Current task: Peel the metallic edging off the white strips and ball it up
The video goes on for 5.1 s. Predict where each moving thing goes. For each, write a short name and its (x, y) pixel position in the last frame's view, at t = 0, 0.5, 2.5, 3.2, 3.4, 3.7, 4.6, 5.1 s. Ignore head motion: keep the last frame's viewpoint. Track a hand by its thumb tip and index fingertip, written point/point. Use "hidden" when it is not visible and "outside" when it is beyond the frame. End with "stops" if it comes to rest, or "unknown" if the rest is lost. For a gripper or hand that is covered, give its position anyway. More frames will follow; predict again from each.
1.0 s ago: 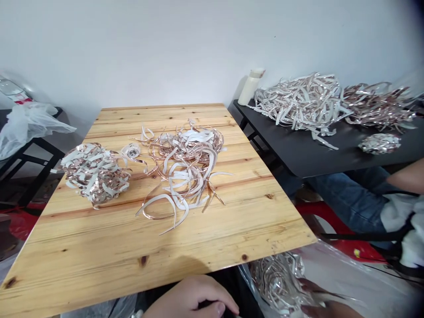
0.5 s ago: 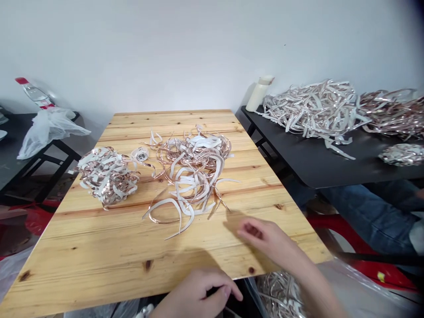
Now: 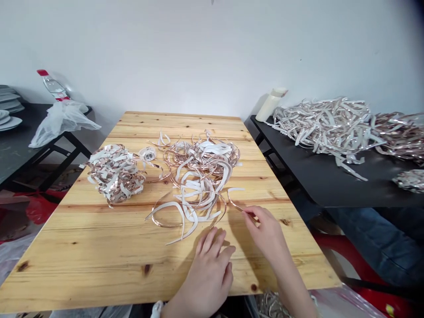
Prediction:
white strip with metallic edging: (230, 197) (220, 206) (246, 236) (245, 238) (247, 241) (240, 238) (233, 232) (222, 233)
left hand: (226, 262)/(237, 252) (212, 236)/(216, 248) (213, 254)/(213, 267) (210, 251)/(210, 264) (209, 250)/(207, 262) (214, 241)/(209, 260) (212, 253)/(213, 258) (204, 249)/(206, 259)
right hand: (245, 212)/(243, 214) (217, 219)/(218, 219) (215, 238)/(213, 257) (214, 236)/(214, 254) (214, 237)/(213, 256) (214, 235)/(212, 260) (215, 234)/(215, 253) (203, 251)/(202, 243)

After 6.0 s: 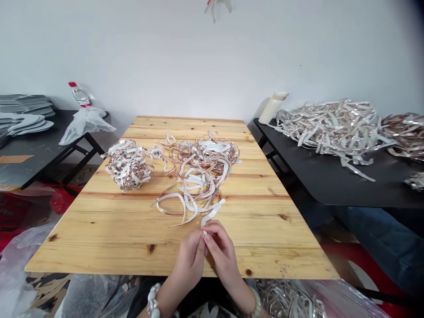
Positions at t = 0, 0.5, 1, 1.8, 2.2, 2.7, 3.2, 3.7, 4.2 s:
white strip with metallic edging: (211, 215) (211, 221) (213, 207) (217, 227) (224, 215) (226, 205) (234, 204) (229, 209) (228, 207)
large ball of metallic edging: (129, 164) (129, 164) (129, 164) (129, 164) (129, 164) (129, 164) (129, 164) (129, 167) (120, 176)
left hand: (204, 236)/(208, 249) (215, 251)/(215, 264) (205, 239)/(215, 241) (203, 228)/(201, 250) (196, 222)/(196, 244) (199, 238)/(210, 230) (193, 233)/(202, 237) (122, 144)/(128, 141) (130, 161)/(125, 158)
right hand: (206, 235)/(203, 232) (221, 228)/(217, 239) (210, 225)/(201, 220) (211, 225)/(206, 235) (227, 209)/(221, 220) (229, 197)/(222, 205) (237, 196)/(233, 203) (232, 197)/(229, 204) (230, 198)/(229, 205)

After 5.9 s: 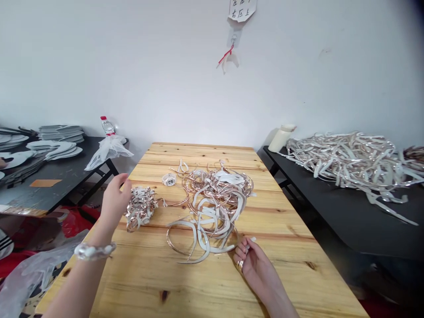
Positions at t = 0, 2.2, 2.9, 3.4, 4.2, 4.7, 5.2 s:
white strip with metallic edging: (246, 250) (245, 253) (245, 234) (233, 224) (209, 230) (234, 225) (241, 225)
right hand: (246, 236)/(246, 244) (245, 238)/(246, 248) (245, 220)/(247, 229) (235, 215)/(234, 220) (216, 239)/(212, 248) (231, 228)/(229, 228) (224, 229)/(223, 249)

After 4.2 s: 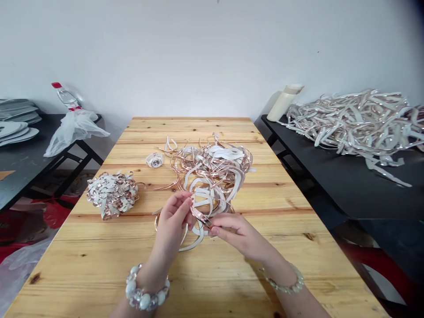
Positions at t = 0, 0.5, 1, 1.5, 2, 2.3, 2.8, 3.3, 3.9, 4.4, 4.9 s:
white strip with metallic edging: (201, 217) (232, 210) (240, 208) (230, 209) (234, 204) (225, 199) (225, 207) (227, 219) (229, 214) (231, 226) (238, 231)
left hand: (192, 198)/(191, 195) (220, 219)/(220, 238) (216, 218)/(217, 239) (210, 235)/(213, 244) (217, 224)/(223, 241) (215, 225)/(217, 240) (212, 230)/(207, 243) (215, 242)/(212, 258) (216, 242)/(213, 267) (231, 258)/(224, 285) (245, 314)/(235, 312)
right hand: (210, 227)/(206, 237) (229, 215)/(226, 215) (219, 215)/(219, 236) (217, 216)/(220, 240) (222, 210)/(222, 237) (215, 212)/(220, 231) (219, 223)/(221, 240) (230, 207)/(237, 224) (227, 222)/(213, 224) (230, 208)/(226, 224) (234, 199)/(232, 214)

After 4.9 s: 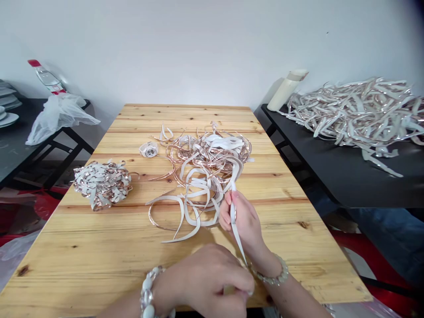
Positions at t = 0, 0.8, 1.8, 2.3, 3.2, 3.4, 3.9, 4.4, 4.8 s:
white strip with metallic edging: (234, 221) (250, 217) (239, 217) (245, 217) (247, 215) (251, 219) (249, 219) (247, 215) (262, 193)
left hand: (240, 301)/(230, 300) (222, 233)/(227, 238) (226, 241)/(230, 250) (233, 263)/(234, 272) outside (198, 230)/(196, 240) (90, 180)/(82, 195) unknown
right hand: (231, 189)/(228, 204) (249, 185)/(248, 204) (242, 190)/(238, 212) (237, 187)/(244, 206) (253, 180)/(264, 192) (259, 178)/(271, 194) (256, 179)/(267, 198) stops

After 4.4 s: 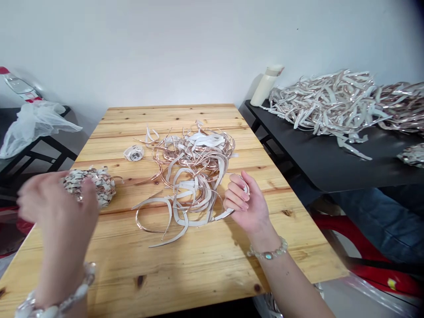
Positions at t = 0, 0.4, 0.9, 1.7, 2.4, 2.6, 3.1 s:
white strip with metallic edging: (230, 210) (242, 187) (220, 206) (198, 208) (198, 211) (198, 211) (198, 215)
right hand: (239, 172)/(247, 189) (238, 173)/(245, 192) (222, 179)/(217, 196) (195, 207)/(202, 224) (195, 210)/(203, 228) stops

